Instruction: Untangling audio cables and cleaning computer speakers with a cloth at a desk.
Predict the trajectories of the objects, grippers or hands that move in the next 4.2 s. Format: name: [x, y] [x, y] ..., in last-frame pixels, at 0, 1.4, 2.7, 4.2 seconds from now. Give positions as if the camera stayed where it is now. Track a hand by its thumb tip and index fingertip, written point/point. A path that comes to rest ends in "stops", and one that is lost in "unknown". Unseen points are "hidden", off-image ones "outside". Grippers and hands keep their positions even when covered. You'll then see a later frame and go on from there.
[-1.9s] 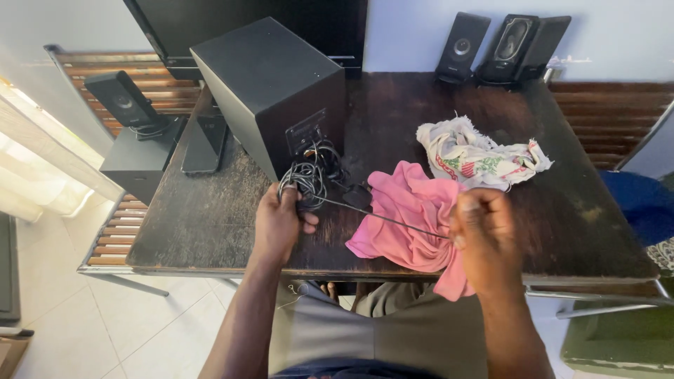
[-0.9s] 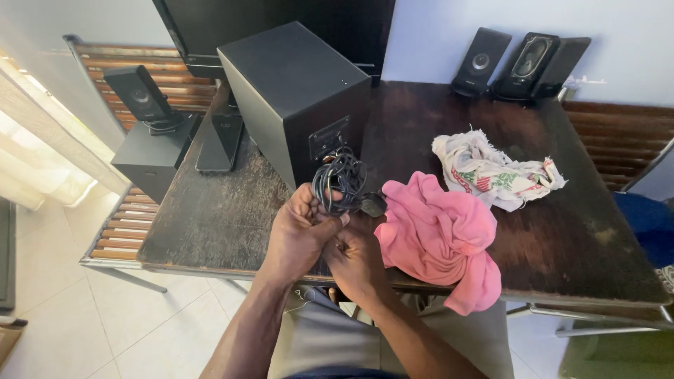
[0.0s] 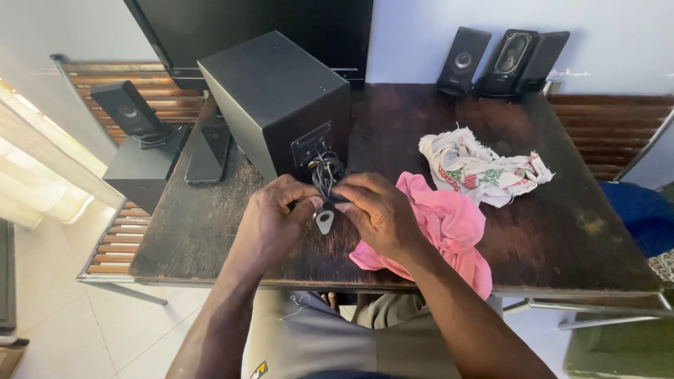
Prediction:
left hand: [318, 207]/[319, 201] [311, 199]/[305, 205] [306, 212]/[307, 190] [306, 213]/[303, 192]
right hand: [342, 213]/[335, 192] [345, 205]/[335, 207] [332, 172]/[328, 165] [318, 212]/[317, 201]

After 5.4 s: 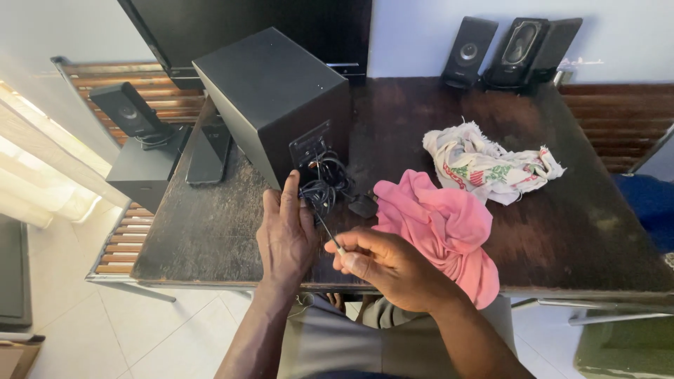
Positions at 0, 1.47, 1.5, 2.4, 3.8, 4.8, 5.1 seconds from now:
black audio cable bundle: [317, 196] [313, 203] [313, 202] [310, 211] [313, 208] [315, 194] [319, 192]
left hand: [301, 206]/[291, 173] [319, 210]/[311, 195] [319, 210]/[311, 195] [313, 213]/[304, 199] [302, 207]/[296, 197] [292, 209]/[290, 196] [295, 214]/[296, 209]
right hand: [346, 260]/[329, 252] [327, 185]/[313, 172] [329, 184]/[312, 174] [307, 181]/[299, 173] [321, 220]/[324, 206] [308, 221]/[310, 210] [311, 216]/[314, 205]

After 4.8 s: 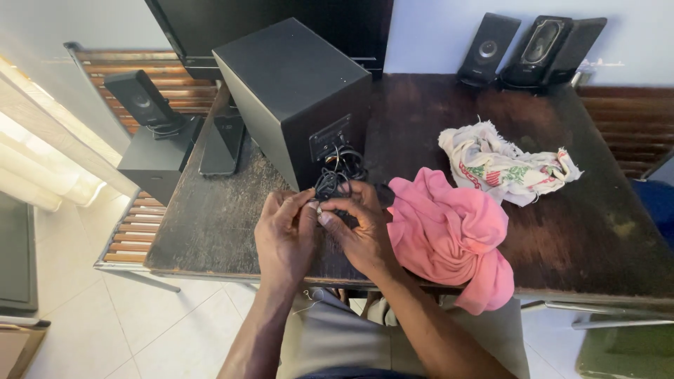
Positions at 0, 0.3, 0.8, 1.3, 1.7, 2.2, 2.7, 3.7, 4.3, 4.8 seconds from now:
black audio cable bundle: [331, 191] [334, 189] [338, 195] [341, 195] [340, 198] [347, 196] [347, 197] [337, 201] [338, 190] [326, 207]
left hand: [308, 205]/[306, 193] [309, 211]/[310, 205] [316, 202]/[315, 204] [319, 206]/[313, 189] [324, 207]/[324, 201] [302, 177]/[300, 178] [345, 230]/[327, 190] [325, 202]/[331, 189] [339, 205]/[319, 170] [320, 210]/[317, 191]
right hand: [322, 218]/[325, 206] [325, 213]/[329, 202] [330, 205]/[349, 198] [335, 205]/[331, 206] [334, 207]/[331, 207] [342, 208]/[341, 217] [344, 208]/[338, 216] [331, 200]/[338, 194] [361, 180]/[359, 180] [354, 186]/[355, 178]

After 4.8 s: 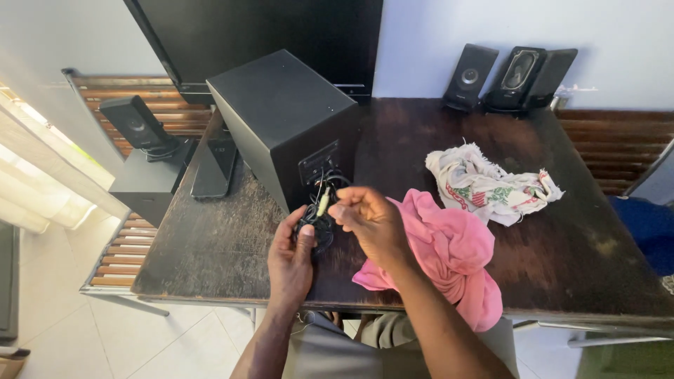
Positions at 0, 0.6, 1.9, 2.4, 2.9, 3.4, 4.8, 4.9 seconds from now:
black audio cable bundle: [317, 225] [312, 230] [407, 149] hidden hidden hidden hidden hidden
black subwoofer box: [285, 124] [285, 124] [329, 139] [373, 133] [405, 118] [428, 92] [422, 91] [422, 91]
small black speaker with round cone: [470, 78] [470, 78] [470, 78] [470, 78] [470, 78] [470, 78] [431, 190] [396, 191]
left hand: [311, 228]/[308, 210] [281, 223]/[253, 197] [291, 163]/[269, 163] [340, 191]/[296, 146] [393, 183]/[357, 158] [420, 156]/[380, 132] [443, 224]/[431, 173] [407, 222]/[397, 181]
right hand: [344, 204]/[345, 197] [375, 155]/[371, 146] [397, 151]/[409, 148] [448, 113]/[436, 120] [473, 74]/[448, 86] [457, 75]/[440, 79] [474, 170]/[479, 142] [507, 123]/[502, 113]

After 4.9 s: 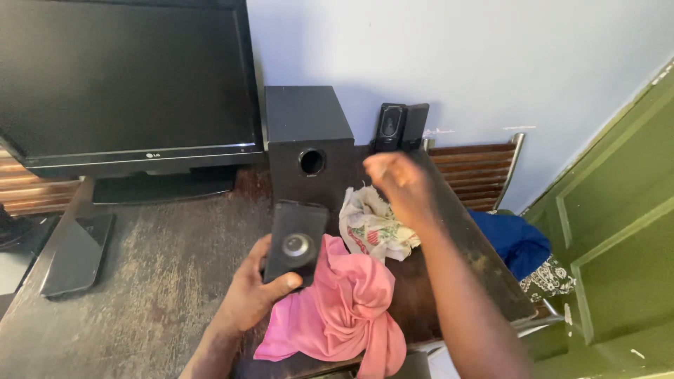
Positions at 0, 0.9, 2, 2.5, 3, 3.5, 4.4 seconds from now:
small black speaker with round cone: [296, 244] [240, 241] [166, 280] [166, 283] [160, 289] stops
black oval-cone speaker with grille panel: [401, 127] [387, 146] [218, 241] [225, 226] stops
white printed rag: [376, 225] [376, 225] [376, 225] [376, 225] [367, 229] [300, 263] [187, 299]
left hand: [301, 280]/[290, 237] [249, 266]/[233, 234] [174, 317]/[153, 279] [94, 316]/[133, 270] [123, 308]/[157, 277] [98, 288]/[174, 265] [101, 295]/[154, 275]
right hand: [375, 172]/[371, 163] [388, 136]/[396, 118] [212, 230]/[219, 202] [294, 301]/[304, 284] [368, 248]/[375, 223] [308, 279]/[319, 262] [197, 320]/[184, 295]

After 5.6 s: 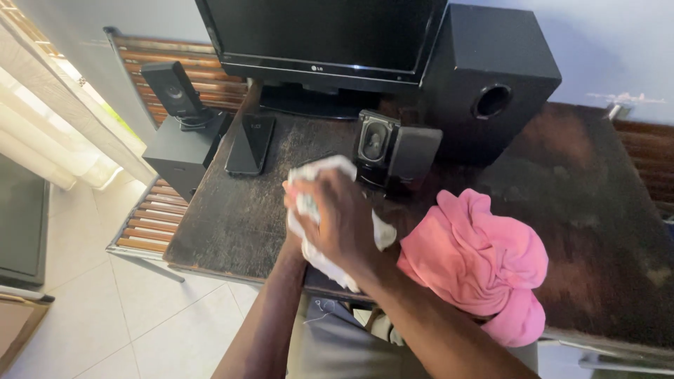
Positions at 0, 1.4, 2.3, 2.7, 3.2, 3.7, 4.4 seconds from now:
small black speaker with round cone: hidden [316, 217] [323, 187] [325, 174] [317, 184] [306, 191] [322, 180]
white printed rag: [326, 211] [355, 245] [330, 194] [339, 210] [342, 256] [350, 239] [401, 241]
left hand: [281, 185]/[329, 176] [291, 217]/[312, 164] [346, 213]/[341, 177] [342, 191]/[338, 157] [313, 203]/[309, 152] [270, 179]/[321, 163] [278, 146]/[339, 143]
right hand: [300, 200]/[308, 179] [356, 258]/[366, 223] [319, 220]/[325, 183] [331, 135]/[339, 138] [343, 240]/[353, 219] [342, 188]/[334, 174] [389, 211]/[389, 197]

